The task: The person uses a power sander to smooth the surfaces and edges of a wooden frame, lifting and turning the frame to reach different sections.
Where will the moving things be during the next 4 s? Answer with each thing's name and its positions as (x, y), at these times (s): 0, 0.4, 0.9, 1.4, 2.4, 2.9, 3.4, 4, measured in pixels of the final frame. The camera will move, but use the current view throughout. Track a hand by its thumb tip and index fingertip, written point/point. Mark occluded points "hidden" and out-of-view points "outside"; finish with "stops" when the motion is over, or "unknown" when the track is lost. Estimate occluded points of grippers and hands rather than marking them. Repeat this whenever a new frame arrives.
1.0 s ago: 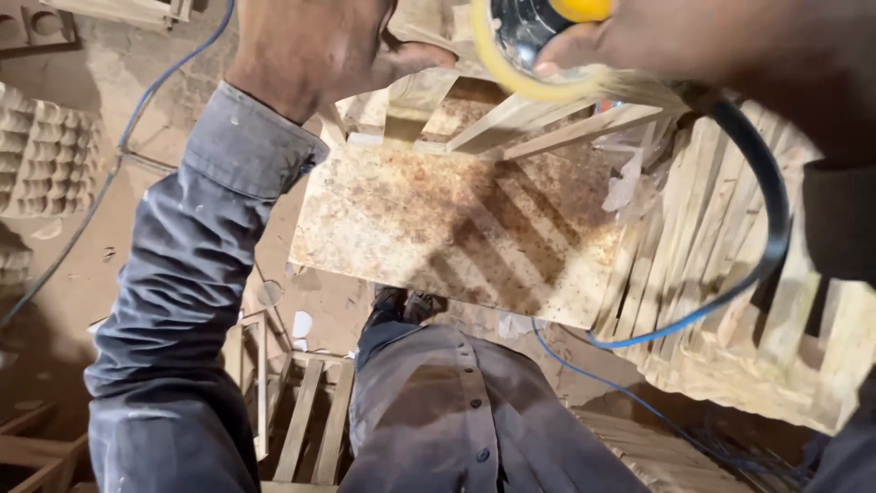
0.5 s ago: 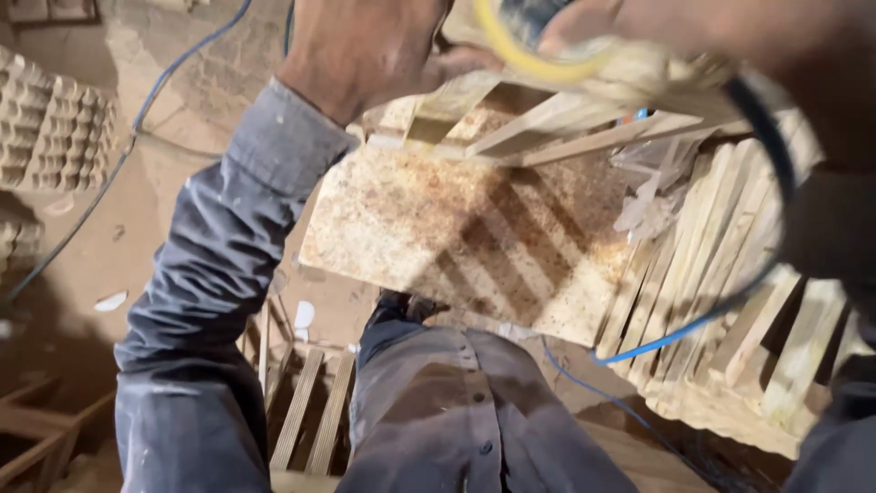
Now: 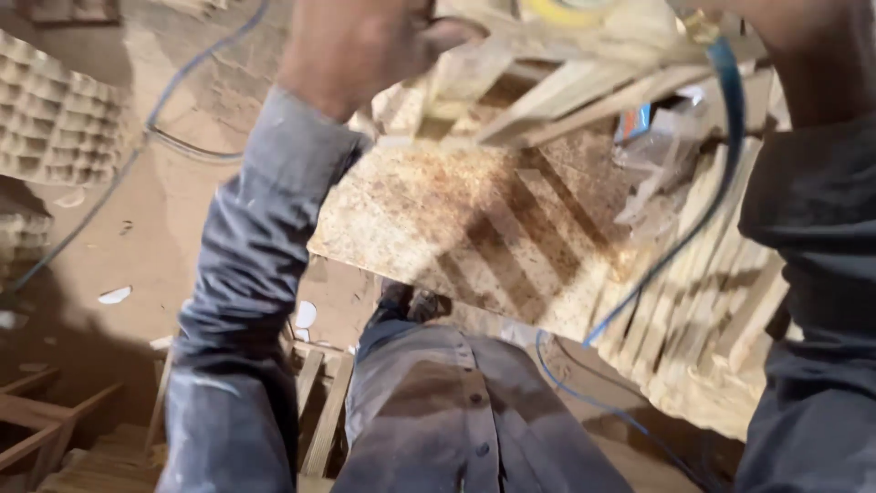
yellow and black power sander: (575, 8) (546, 34) (570, 64) (461, 33) (493, 167) (547, 258) (548, 251) (548, 251)
slatted wooden frame with scalloped edge: (547, 77) (509, 100) (466, 112) (496, 128) (456, 71) (473, 64) (415, 110) (522, 32)
left hand: (463, 44)/outside (459, 111)/(438, 59) (481, 145)/(452, 78) (475, 109)/(447, 66) (427, 38)/outside (402, 12)/outside (280, 86)/(228, 77) (420, 126)/(401, 95)
right hand: (570, 39)/(585, 2) (548, 87)/(586, 37) (542, 138)/(568, 17) (438, 96)/outside (488, 200)/(513, 131) (523, 229)/(545, 214) (522, 211)/(517, 220) (541, 103)/(572, 67)

